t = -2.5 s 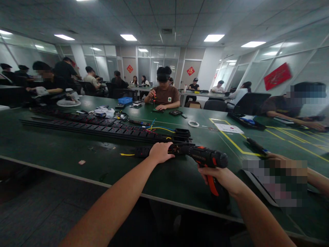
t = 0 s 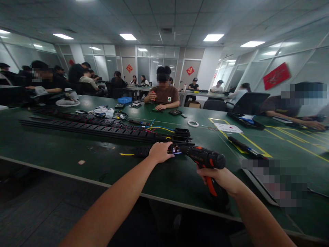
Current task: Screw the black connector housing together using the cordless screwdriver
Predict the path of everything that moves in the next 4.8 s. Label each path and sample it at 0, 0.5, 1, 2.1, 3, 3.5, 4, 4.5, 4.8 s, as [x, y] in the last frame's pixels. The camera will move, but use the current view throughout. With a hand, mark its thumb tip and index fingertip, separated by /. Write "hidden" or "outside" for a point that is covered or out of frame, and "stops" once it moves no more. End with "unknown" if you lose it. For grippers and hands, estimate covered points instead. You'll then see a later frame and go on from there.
right hand: [198, 171]/[198, 172] [198, 172]/[198, 171] [199, 171]/[196, 169] [198, 172]/[199, 172] [198, 171]/[193, 166] [198, 172]/[199, 173] [197, 172]/[199, 173] [198, 172]/[196, 171] [198, 172]/[195, 169]

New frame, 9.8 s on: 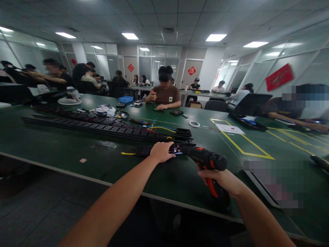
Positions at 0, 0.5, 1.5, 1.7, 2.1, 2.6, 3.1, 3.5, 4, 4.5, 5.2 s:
right hand: [199, 173]/[200, 173] [201, 170]/[198, 167] [201, 169]/[200, 169] [200, 170]/[199, 169] [199, 170]/[200, 171] [199, 170]/[200, 171] [200, 169]/[199, 168] [201, 168]/[199, 165] [204, 171]/[203, 172] [203, 167]/[200, 164] [202, 167]/[201, 166]

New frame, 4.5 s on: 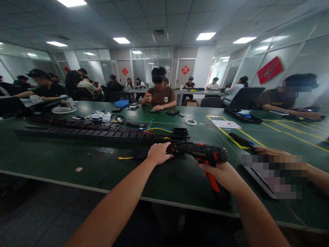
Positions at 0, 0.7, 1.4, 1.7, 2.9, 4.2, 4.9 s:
right hand: [200, 165]/[197, 162] [199, 165]/[198, 164] [197, 165]/[199, 168] [199, 165]/[196, 161] [197, 165]/[198, 167] stops

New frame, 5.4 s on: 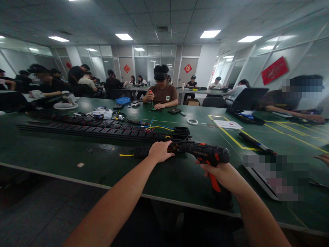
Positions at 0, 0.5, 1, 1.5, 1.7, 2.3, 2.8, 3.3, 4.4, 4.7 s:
right hand: [201, 165]/[197, 159] [200, 165]/[199, 165] [200, 165]/[199, 166] [200, 165]/[200, 166] [200, 165]/[197, 161] [200, 166]/[198, 165] [199, 166]/[200, 167] [199, 165]/[199, 165] [200, 166]/[198, 164] [199, 166]/[199, 167]

